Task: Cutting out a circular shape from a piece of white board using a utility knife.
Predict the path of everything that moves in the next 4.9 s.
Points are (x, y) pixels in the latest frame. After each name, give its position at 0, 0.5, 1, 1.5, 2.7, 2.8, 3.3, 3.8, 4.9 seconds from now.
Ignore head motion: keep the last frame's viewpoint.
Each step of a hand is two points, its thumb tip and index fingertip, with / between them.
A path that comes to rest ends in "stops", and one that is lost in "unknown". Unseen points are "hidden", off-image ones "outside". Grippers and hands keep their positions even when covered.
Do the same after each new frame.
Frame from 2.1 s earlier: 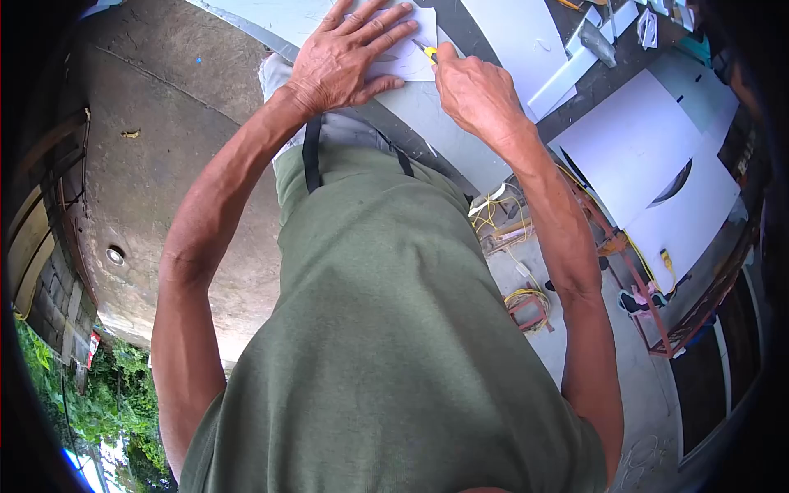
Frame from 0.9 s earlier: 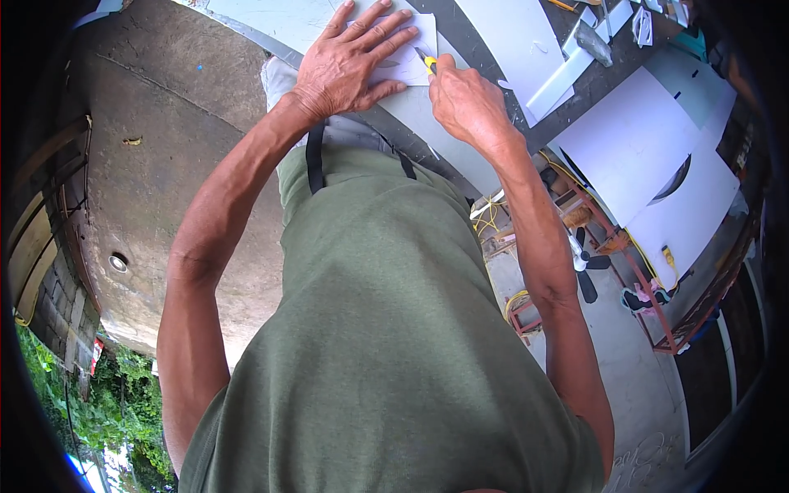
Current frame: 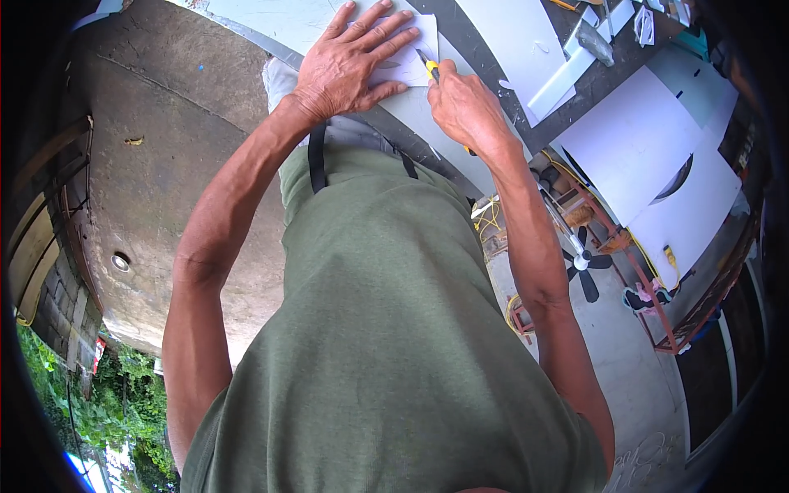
right hand: (433, 86)/(450, 86) (426, 83)/(444, 86) (437, 95)/(452, 95) (433, 87)/(450, 89) (428, 86)/(443, 89) (429, 84)/(444, 87) (427, 89)/(442, 100) (432, 88)/(446, 92) (435, 93)/(450, 95)

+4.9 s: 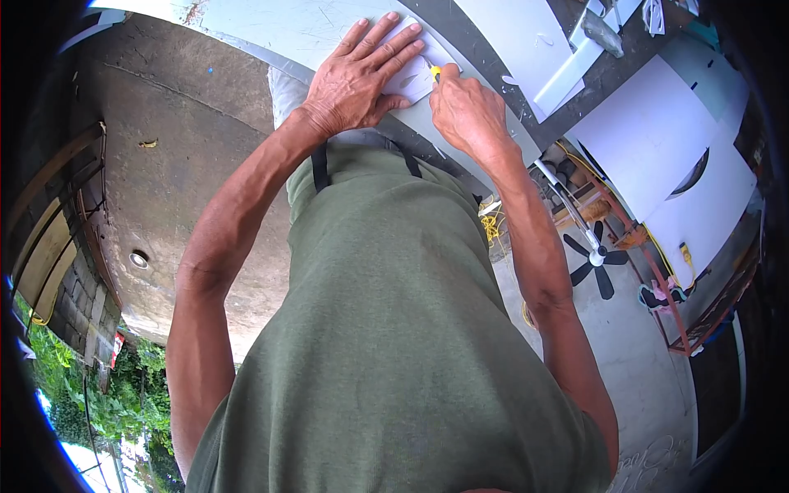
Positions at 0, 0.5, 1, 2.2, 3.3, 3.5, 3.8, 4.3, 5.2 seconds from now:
small white board with teardrop cutout: hidden (420, 72) (420, 67) (421, 63) (512, 195) (515, 201) (515, 204) (496, 130) (421, 68)
yellow and black utility knife: (436, 74) (443, 74) (435, 83) (448, 87) hidden hidden hidden (486, 125) (457, 95)
right hand: (435, 91)/(451, 91) (433, 92)/(451, 96) (431, 98)/(449, 100) (436, 90)/(443, 101) (483, 134)/(513, 115) (483, 124)/(514, 106) (477, 127)/(516, 110) (465, 120)/(480, 105) (452, 107)/(464, 97)

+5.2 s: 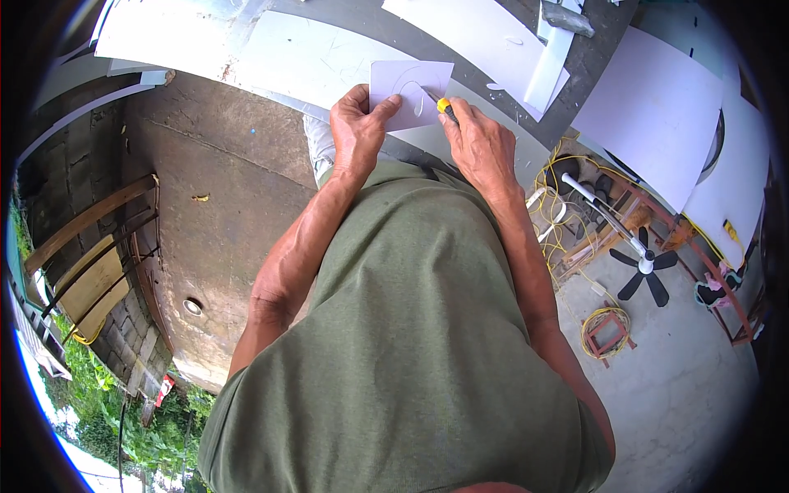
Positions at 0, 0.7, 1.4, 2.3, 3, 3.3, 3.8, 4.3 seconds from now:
small white board with teardrop cutout: (411, 92) (389, 84) (381, 96) (386, 81) stops
yellow and black utility knife: (446, 108) (463, 96) (448, 111) (422, 88) stops
left hand: (398, 101)/(395, 98) (370, 87)/(370, 85) (387, 71)/(401, 61) (407, 121)/(380, 59) unknown
right hand: (445, 119)/(454, 109) (448, 95)/(454, 95) (427, 103)/(434, 101) (415, 95)/(431, 92) stops

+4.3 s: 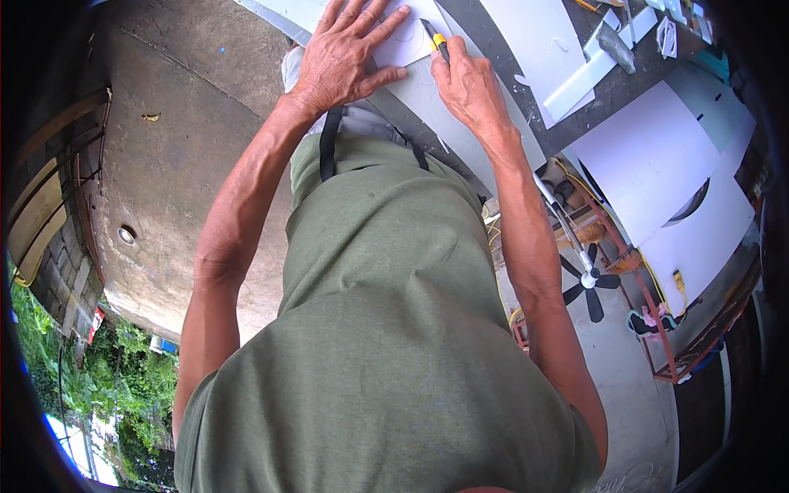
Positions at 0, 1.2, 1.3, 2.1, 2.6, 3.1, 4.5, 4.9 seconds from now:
small white board with teardrop cutout: (409, 32) (409, 34) (408, 34) (409, 34) (408, 35) (412, 48) stops
yellow and black utility knife: (443, 47) (436, 44) (435, 44) (433, 54) (440, 53) (446, 56) (445, 70) (444, 73)
left hand: (406, 73)/(405, 6) (407, 69)/(402, 6) (408, 67)/(402, 5) (408, 70)/(402, 5) (422, 75)/(408, 8) (403, 87)/(421, 12) (403, 86)/(422, 13) unknown
right hand: (434, 56)/(450, 56) (432, 64)/(448, 62) (431, 64)/(448, 62) (426, 71)/(444, 71) (438, 68)/(454, 64) (447, 71)/(464, 68) (442, 86)/(459, 85) (439, 87)/(456, 90)

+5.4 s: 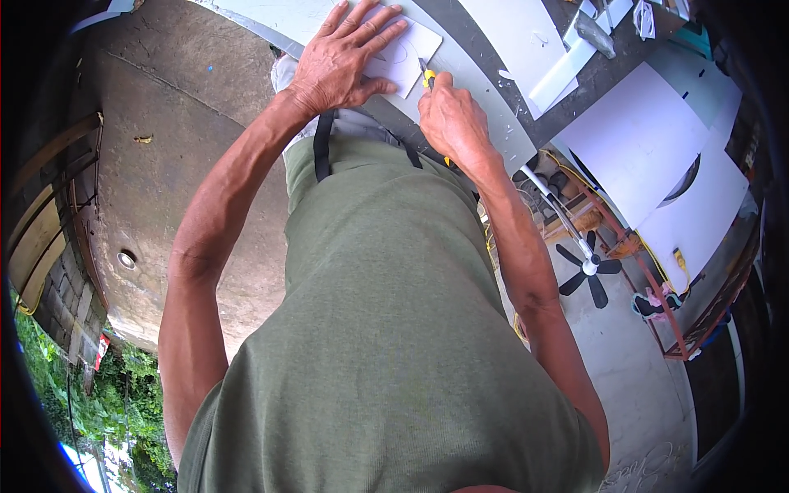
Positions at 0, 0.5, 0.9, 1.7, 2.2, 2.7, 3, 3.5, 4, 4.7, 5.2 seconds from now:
yellow and black utility knife: (430, 79) (433, 78) (445, 66) (439, 68) (437, 71) (436, 75) (436, 77) (444, 66) (440, 62) stops
right hand: (424, 94)/(442, 95) (428, 94)/(443, 93) (445, 78)/(461, 75) (435, 82)/(452, 84) (434, 88)/(449, 89) (429, 90)/(447, 92) (429, 91)/(445, 95) (448, 81)/(462, 76) (442, 75)/(458, 72) (446, 76)/(460, 73) (443, 82)/(457, 79)

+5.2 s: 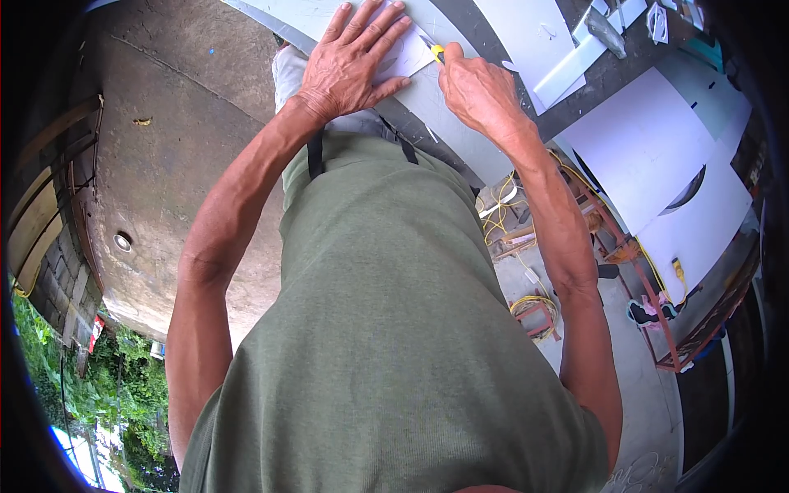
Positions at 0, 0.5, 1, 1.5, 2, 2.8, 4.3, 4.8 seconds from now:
small white board with teardrop cutout: (404, 52) (403, 51) (402, 51) (403, 53) hidden hidden (420, 58) (420, 60)

